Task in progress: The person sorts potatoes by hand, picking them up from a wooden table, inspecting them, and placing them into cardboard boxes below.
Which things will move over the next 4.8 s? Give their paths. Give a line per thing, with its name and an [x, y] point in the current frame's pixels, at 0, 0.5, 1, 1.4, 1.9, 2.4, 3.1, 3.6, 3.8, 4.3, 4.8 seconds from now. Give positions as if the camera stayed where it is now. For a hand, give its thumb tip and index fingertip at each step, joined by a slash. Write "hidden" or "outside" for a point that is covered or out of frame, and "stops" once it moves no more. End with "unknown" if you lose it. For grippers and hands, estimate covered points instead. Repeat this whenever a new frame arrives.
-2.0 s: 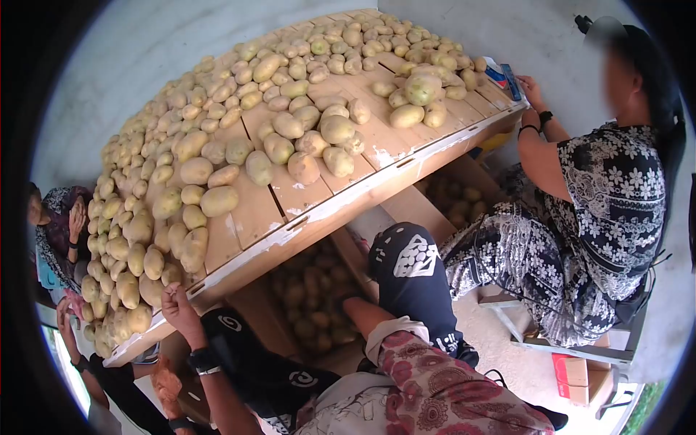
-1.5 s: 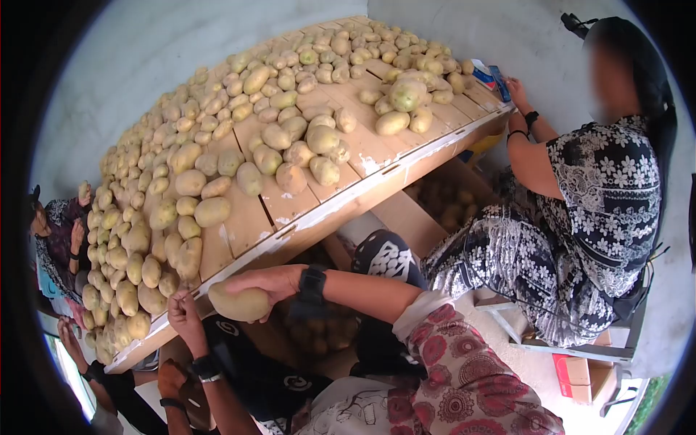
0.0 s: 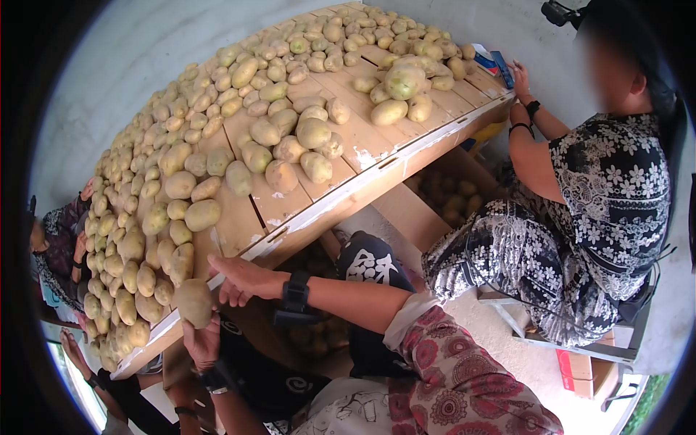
large oblong potato: [194, 302] [221, 309] [213, 303] [197, 307] [218, 307] [217, 310] [225, 321] stops
left hand: [181, 322]/[186, 296] [199, 327]/[193, 284] [189, 308]/[213, 295] [182, 323]/[187, 298] [202, 326]/[192, 288] [191, 307]/[215, 303] [196, 322]/[227, 314] [203, 327]/[228, 316] [205, 326]/[229, 314] [204, 326]/[225, 313] [203, 325]/[225, 308]
right hand: [214, 251]/[213, 278] [211, 301]/[210, 292] [212, 314]/[205, 294] [210, 277]/[205, 268] [210, 279]/[208, 288] [206, 308]/[208, 296] [210, 315]/[209, 306] [214, 326]/[205, 310] [215, 321]/[206, 306] stops

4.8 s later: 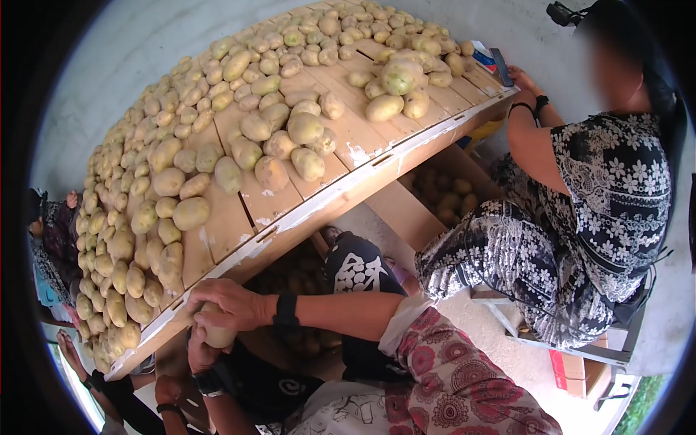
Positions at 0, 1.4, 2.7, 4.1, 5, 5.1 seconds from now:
large oblong potato: [216, 325] [203, 311] [208, 283] [186, 288] [203, 275] [205, 276]
left hand: [192, 328]/[214, 309] [190, 327]/[201, 299] [169, 310]/[198, 283] [154, 317]/[184, 281] [158, 321]/[188, 288] [159, 320]/[187, 287]
right hand: [202, 320]/[199, 309] [198, 298]/[188, 283] [191, 284]/[193, 262] [199, 312]/[185, 270] [192, 281]/[193, 251] [192, 276]/[191, 252]

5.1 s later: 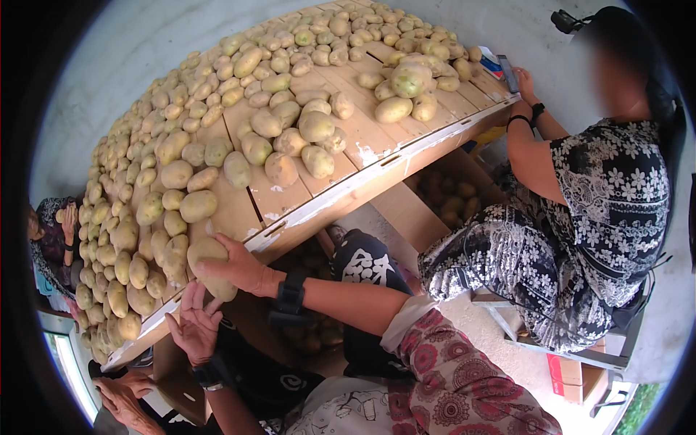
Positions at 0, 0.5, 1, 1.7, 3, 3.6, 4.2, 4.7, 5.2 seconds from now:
large oblong potato: [212, 268] [206, 296] [201, 291] [203, 291] [216, 289] [242, 348] [247, 350] [237, 226] [182, 246]
left hand: [162, 311]/[192, 279] [190, 307]/[217, 297] [187, 309]/[200, 288] [190, 309]/[196, 284] [204, 314]/[201, 273] [222, 359]/[226, 329] [228, 358]/[226, 328] [218, 353]/[221, 328] [217, 353]/[221, 328]
right hand: [200, 267]/[199, 244] [203, 309]/[191, 264] [201, 304]/[196, 266] [202, 299]/[194, 266] [210, 295]/[201, 278] [229, 348]/[228, 343] [237, 353]/[233, 343] [224, 250]/[223, 217] [183, 270]/[168, 239]

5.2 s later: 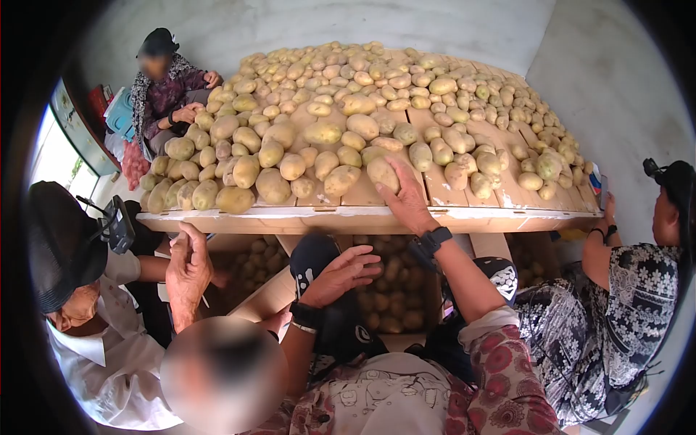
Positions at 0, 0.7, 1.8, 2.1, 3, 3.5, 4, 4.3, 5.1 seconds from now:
left hand: [361, 264]/[371, 250] [396, 301]/[402, 298] [336, 242]/[333, 239] [335, 246]/[332, 240] [418, 339]/[423, 336] [412, 360]/[425, 350] [428, 361]/[437, 356] [430, 357]/[428, 357] [414, 365]/[416, 361]
right hand: [379, 190]/[385, 161] [410, 208]/[420, 183] [405, 350]/[402, 350] [404, 350]/[405, 345] [440, 253]/[437, 249] [471, 208]/[467, 205] [410, 270]/[404, 265] [407, 272]/[399, 269] [436, 242]/[426, 240]

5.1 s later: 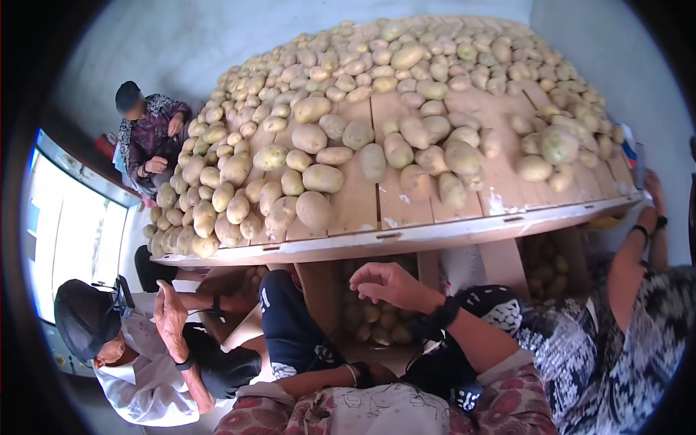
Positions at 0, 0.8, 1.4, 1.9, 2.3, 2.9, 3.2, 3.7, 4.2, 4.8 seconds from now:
oval yellow potato: hidden hidden hidden hidden hidden hidden hidden [322, 288] [344, 288] [316, 275]
left hand: [391, 384]/[398, 378] [368, 388]/[383, 382] [306, 339]/[311, 325] [257, 300]/[263, 292] [260, 295]/[263, 294] [265, 295]/[270, 295] [267, 293]/[272, 290] [267, 293]/[271, 290] [274, 289]/[278, 286] [250, 276]/[297, 274]
right hand: [360, 292]/[354, 286] [336, 300]/[336, 296] [350, 266]/[344, 264] [338, 286]/[338, 292] [357, 296]/[359, 298] [383, 317]/[390, 309] [373, 322]/[379, 311] [323, 277]/[314, 276] [343, 263]/[330, 272] [341, 244]/[311, 253]

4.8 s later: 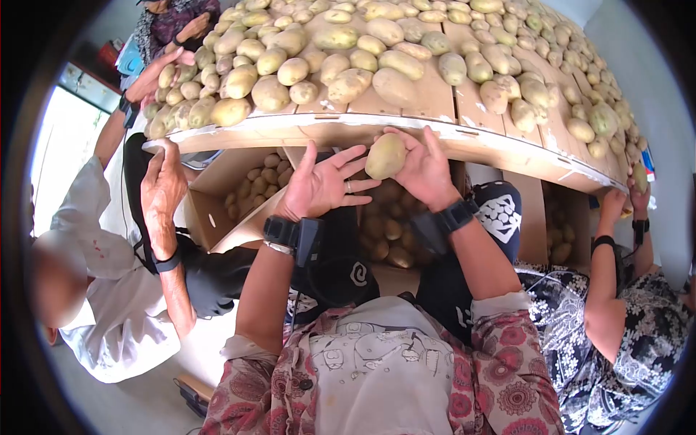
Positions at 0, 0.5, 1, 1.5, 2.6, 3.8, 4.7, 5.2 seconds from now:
oval yellow potato: [385, 157] [354, 167] [343, 189] [355, 169] [423, 175] [355, 179] [380, 179] [417, 175]
left hand: [308, 137]/[367, 148] [320, 146]/[369, 151] [325, 143]/[370, 157] [308, 139]/[370, 143] [305, 143]/[367, 146] [307, 157]/[360, 151] [308, 155]/[373, 159] [313, 155]/[368, 159]
right hand: [427, 127]/[385, 130] [432, 136]/[386, 136] [417, 156]/[367, 159] [434, 153]/[389, 145] [443, 144]/[411, 149] [427, 158]/[399, 165] [413, 161]/[384, 163] [441, 148]/[414, 149]

